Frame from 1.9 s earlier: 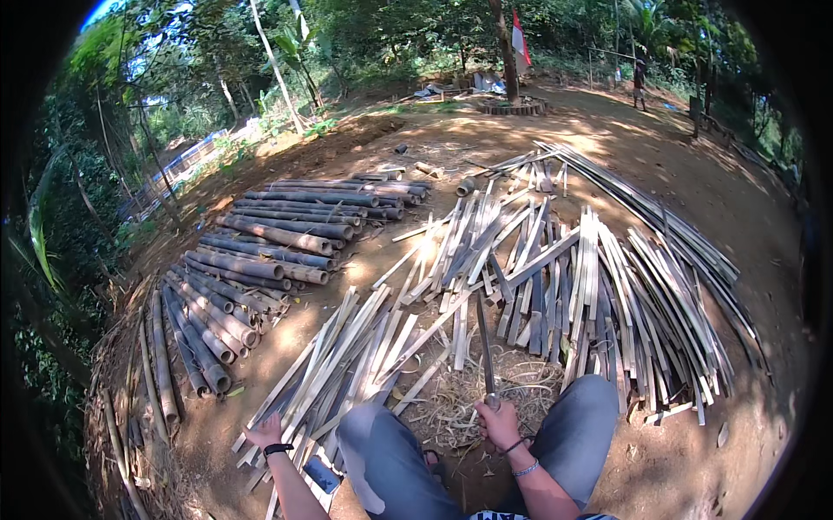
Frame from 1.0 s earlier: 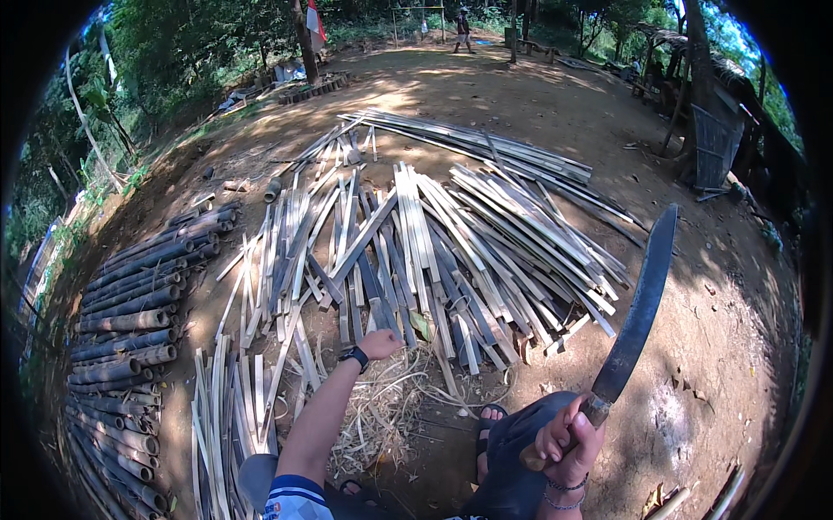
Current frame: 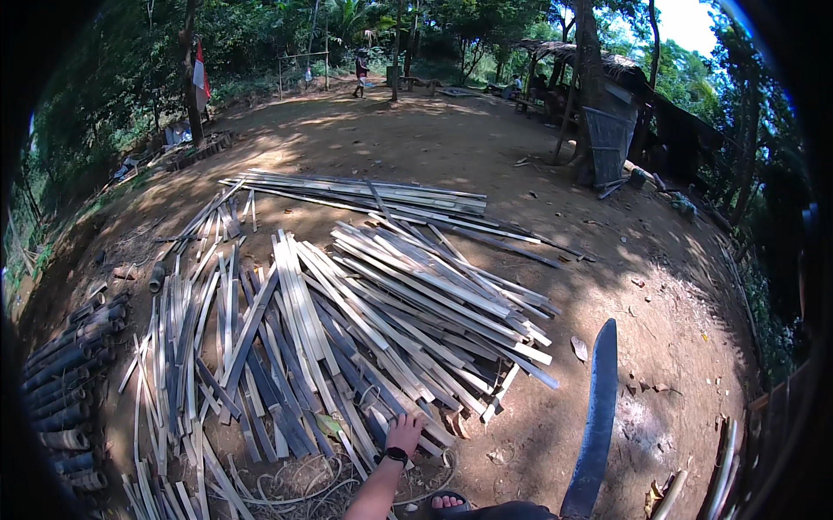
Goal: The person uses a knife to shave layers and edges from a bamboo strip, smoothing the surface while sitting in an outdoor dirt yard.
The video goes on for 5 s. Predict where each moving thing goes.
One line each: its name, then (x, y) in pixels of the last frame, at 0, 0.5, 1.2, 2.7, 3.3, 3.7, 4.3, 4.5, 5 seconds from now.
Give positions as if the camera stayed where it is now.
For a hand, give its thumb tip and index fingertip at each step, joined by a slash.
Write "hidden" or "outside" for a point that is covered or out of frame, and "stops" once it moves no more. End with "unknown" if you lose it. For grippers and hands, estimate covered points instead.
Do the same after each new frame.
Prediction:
long machete knife: (596, 439) (587, 448) (555, 505) outside hidden hidden outside outside outside
flat bamboo strip: hidden (364, 327) (206, 503) hidden hidden hidden hidden hidden hidden
left hand: (416, 434)/(416, 421) (389, 376)/(395, 359) unknown

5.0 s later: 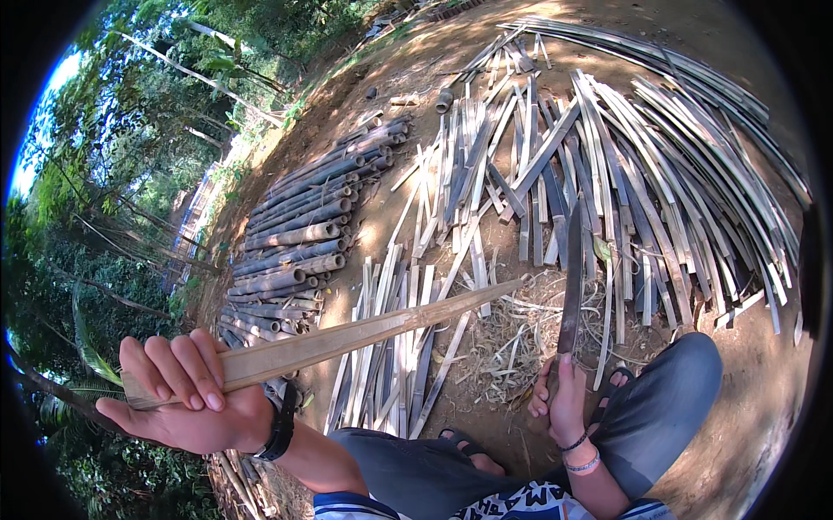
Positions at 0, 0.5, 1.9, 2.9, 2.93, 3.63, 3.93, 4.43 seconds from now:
long machete knife: (570, 305) (378, 363) (413, 341) (448, 334) (442, 336) (423, 331) (383, 347) (386, 351)
flat bamboo strip: (351, 335) (317, 371) (335, 358) (348, 355) (346, 356) (349, 360) stops
left hand: (99, 403)/(157, 396) (160, 418)/(197, 416) (161, 401)/(194, 402) (158, 408)/(190, 409) (158, 408)/(190, 409) (160, 423)/(193, 426) (161, 432)/(194, 436) (170, 437)/(200, 436)
right hand: (567, 354)/(547, 374) (411, 419)/(428, 416) (435, 395)/(452, 398) (455, 376)/(463, 386) (448, 381)/(456, 390) (445, 382)/(456, 393) (423, 402)/(438, 409) (430, 404)/(450, 411)

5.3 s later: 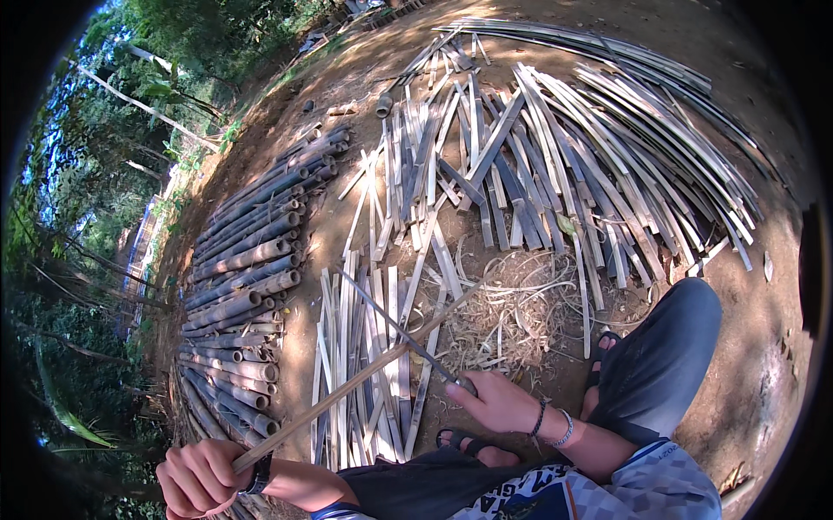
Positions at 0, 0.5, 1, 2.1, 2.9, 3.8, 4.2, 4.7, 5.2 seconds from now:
long machete knife: (406, 338) (455, 321) (443, 333) (444, 307) (405, 330) (453, 304) (448, 308) (432, 311) (448, 304)
flat bamboo strip: (354, 381) (353, 378) (357, 365) (359, 350) (350, 354) (366, 358) stops
left hand: (179, 519)/(200, 504) (175, 518)/(197, 502) (157, 501)/(186, 496) (136, 469)/(173, 473) (133, 464)/(169, 470) (145, 490)/(183, 493) (149, 499)/(185, 497) (146, 495)/(182, 492) (145, 494)/(180, 491)
right hand: (448, 393)/(468, 402) (464, 368)/(479, 383) (454, 374)/(466, 390) (458, 359)/(470, 371) (439, 373)/(451, 383) (467, 341)/(478, 358) (464, 347)/(477, 361) (459, 353)/(472, 366) (467, 341)/(478, 354)

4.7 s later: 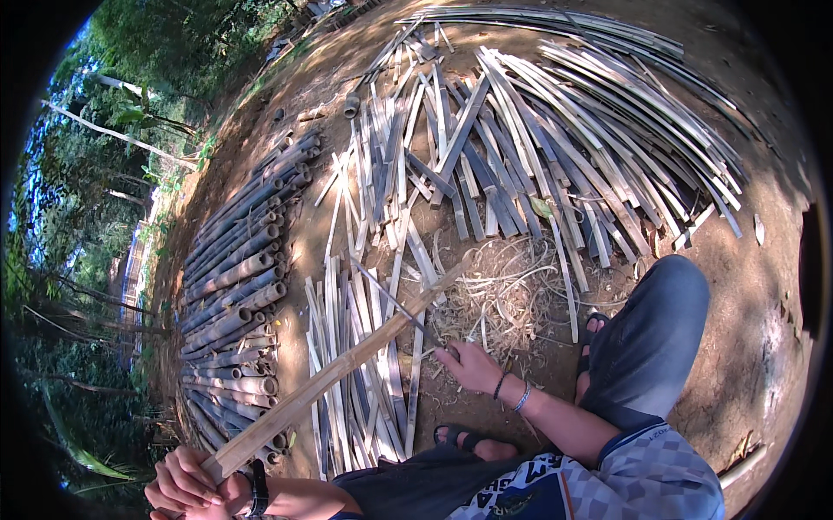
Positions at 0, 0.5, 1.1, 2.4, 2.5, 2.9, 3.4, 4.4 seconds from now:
long machete knife: (406, 315) (423, 305) (400, 328) (367, 358) (361, 358) (365, 354) (356, 361) (331, 389)
flat bamboo strip: (333, 373) (336, 370) (325, 376) (316, 387) (314, 389) (316, 385) stops
left hand: (154, 517)/(184, 512) (153, 516)/(183, 511) (151, 505)/(177, 493) outside/(181, 500) (154, 517)/(178, 497) stops
right hand: (437, 355)/(454, 364) (445, 340)/(460, 352) (427, 371)/(440, 379) (404, 419)/(419, 412) (405, 417)/(419, 413) (405, 412)/(420, 408) (398, 420)/(414, 414) (399, 425)/(414, 412)

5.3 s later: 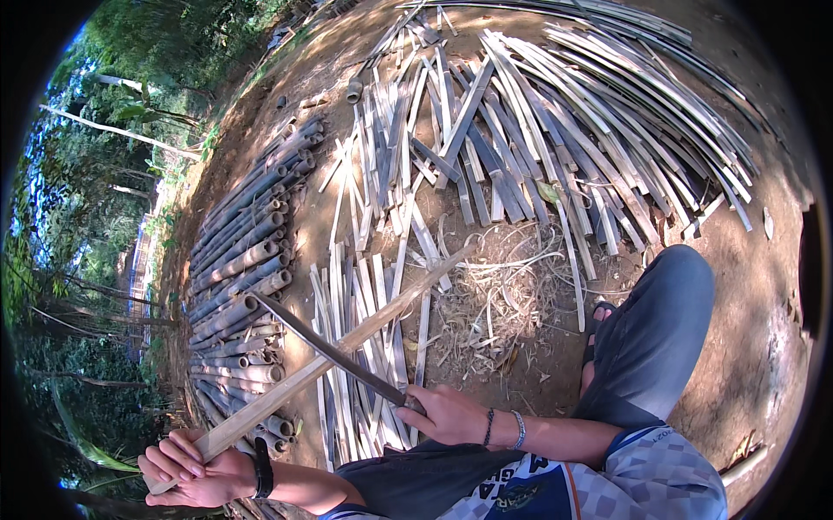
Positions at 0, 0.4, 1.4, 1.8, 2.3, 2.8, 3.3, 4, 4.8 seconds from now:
long machete knife: (344, 363) (385, 330) (419, 307) (441, 287) (443, 284) (450, 286) (453, 276) (402, 305) (434, 292)
flat bamboo strip: (323, 364) (324, 363) (322, 360) (326, 359) (330, 361) (336, 359) stops
left hand: (148, 501)/(172, 480) (149, 506)/(173, 484) (145, 500)/(173, 480) (146, 503)/(174, 484) (148, 506)/(176, 486) (152, 511)/(180, 492) (159, 516)/(185, 505) (157, 512)/(184, 502) (156, 508)/(182, 497)
right hand: (401, 413)/(416, 407) (419, 378)/(436, 379) (440, 348)/(454, 358) (460, 325)/(473, 337) (461, 318)/(474, 332) (462, 319)/(478, 336) (468, 309)/(482, 329) (444, 337)/(461, 350) (453, 329)/(466, 347)

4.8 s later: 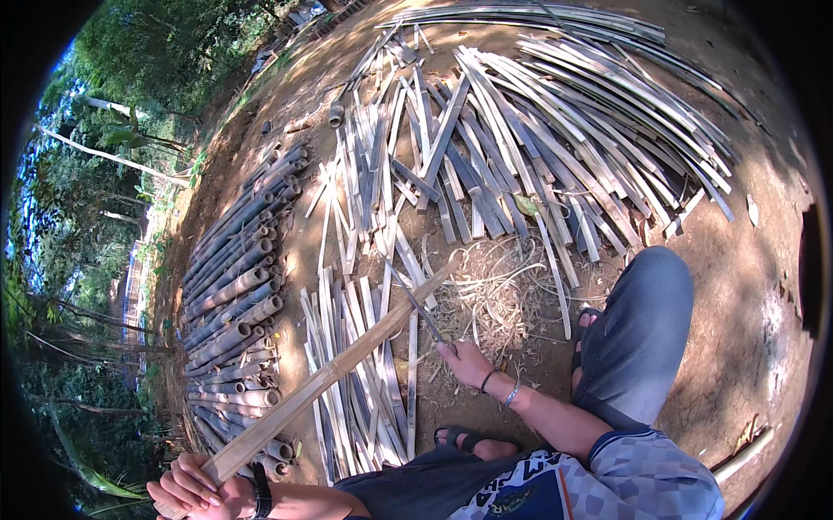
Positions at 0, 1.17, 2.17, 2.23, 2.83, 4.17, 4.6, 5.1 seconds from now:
long machete knife: (420, 309) (445, 302) (379, 338) (379, 341) (343, 376) (350, 372) (351, 366) (372, 340)
left hand: outside/(186, 510) (147, 499)/(176, 489) (150, 506)/(177, 494) (150, 505)/(177, 493) (149, 504)/(178, 492) (149, 496)/(179, 491) stops
right hand: (440, 344)/(454, 360) (456, 325)/(466, 342) (412, 387)/(425, 388) (411, 386)/(425, 389) (397, 411)/(409, 406) (406, 399)/(421, 398) (406, 393)/(420, 392) (411, 381)/(427, 386)

